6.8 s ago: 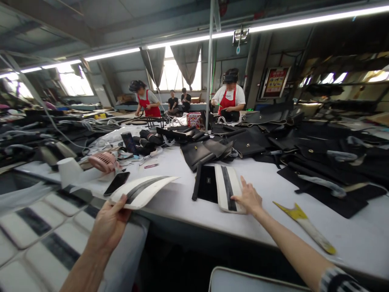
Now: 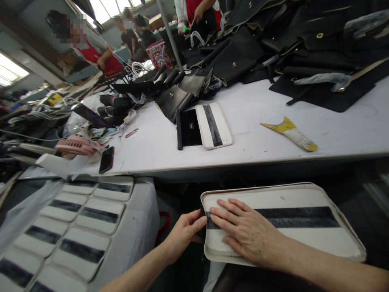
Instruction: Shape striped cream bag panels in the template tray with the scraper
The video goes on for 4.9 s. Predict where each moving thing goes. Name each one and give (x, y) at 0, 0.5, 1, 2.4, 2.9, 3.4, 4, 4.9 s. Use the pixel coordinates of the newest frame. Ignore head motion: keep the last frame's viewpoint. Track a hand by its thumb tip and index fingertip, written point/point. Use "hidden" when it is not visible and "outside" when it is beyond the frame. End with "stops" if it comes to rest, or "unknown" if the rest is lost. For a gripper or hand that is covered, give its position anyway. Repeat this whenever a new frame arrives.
cream panel with black stripe: (280, 220) (281, 218) (276, 219) (269, 215) (270, 215) (262, 210) (259, 210) (257, 210)
cream rimmed tray-shaped bag base: (281, 227) (282, 224) (277, 225) (270, 218) (271, 219) (263, 214) (260, 214) (258, 214)
left hand: (208, 219)/(213, 211) (212, 218)/(214, 215) (209, 215)/(209, 201) (317, 244)/(314, 221) (323, 244)/(341, 235) (333, 238)/(345, 234) (339, 242)/(344, 223) (337, 241)/(341, 224)

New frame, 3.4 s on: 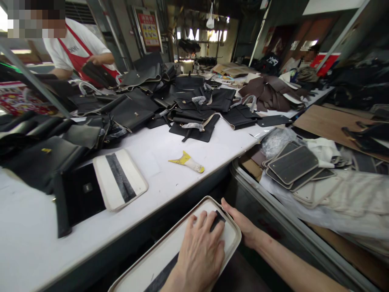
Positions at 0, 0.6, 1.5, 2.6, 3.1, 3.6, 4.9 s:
cream panel with black stripe: (178, 255) (175, 259) (174, 259) (172, 262) (173, 266) (173, 268) (173, 269)
cream rimmed tray-shaped bag base: (179, 260) (176, 263) (176, 263) (174, 266) (175, 271) (176, 274) (176, 277)
left hand: (221, 241)/(225, 230) (224, 241)/(223, 222) (223, 241)/(221, 225) (222, 242)/(219, 222) (223, 244)/(223, 214) (223, 244)/(222, 219) (217, 238)/(215, 223)
right hand: (221, 202)/(210, 212) (226, 213)/(225, 225) (226, 216)/(225, 225) (223, 215)/(222, 224) (224, 219)/(220, 225) (221, 214)/(226, 216) (214, 217)/(224, 213)

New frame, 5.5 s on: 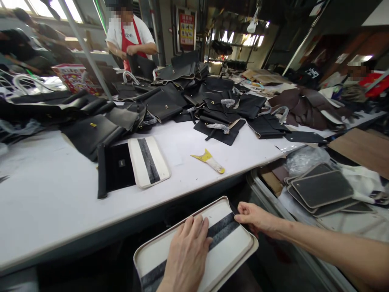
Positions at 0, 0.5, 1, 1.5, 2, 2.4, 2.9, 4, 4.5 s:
cream panel with black stripe: (194, 251) (200, 247) (201, 240) (200, 242) (199, 247) (204, 247) (199, 253) (190, 267) (188, 268)
cream rimmed tray-shaped bag base: (197, 257) (200, 253) (202, 244) (202, 246) (201, 251) (207, 254) (203, 263) (193, 277) (190, 278)
left hand: (207, 237)/(210, 221) (209, 220)/(211, 223) (208, 217)/(217, 203) (208, 219)/(219, 205) (209, 223)/(217, 209) (194, 225)/(203, 214) (167, 238)/(166, 235) (146, 256)/(149, 248) (147, 258)/(145, 257)
right hand: (234, 218)/(243, 216) (211, 193)/(216, 203) (204, 193)/(205, 202) (215, 201)/(213, 206) (218, 206)/(212, 206) (183, 193)/(184, 206) (180, 207)/(179, 205) (153, 243)/(148, 235) (145, 254)/(140, 254)

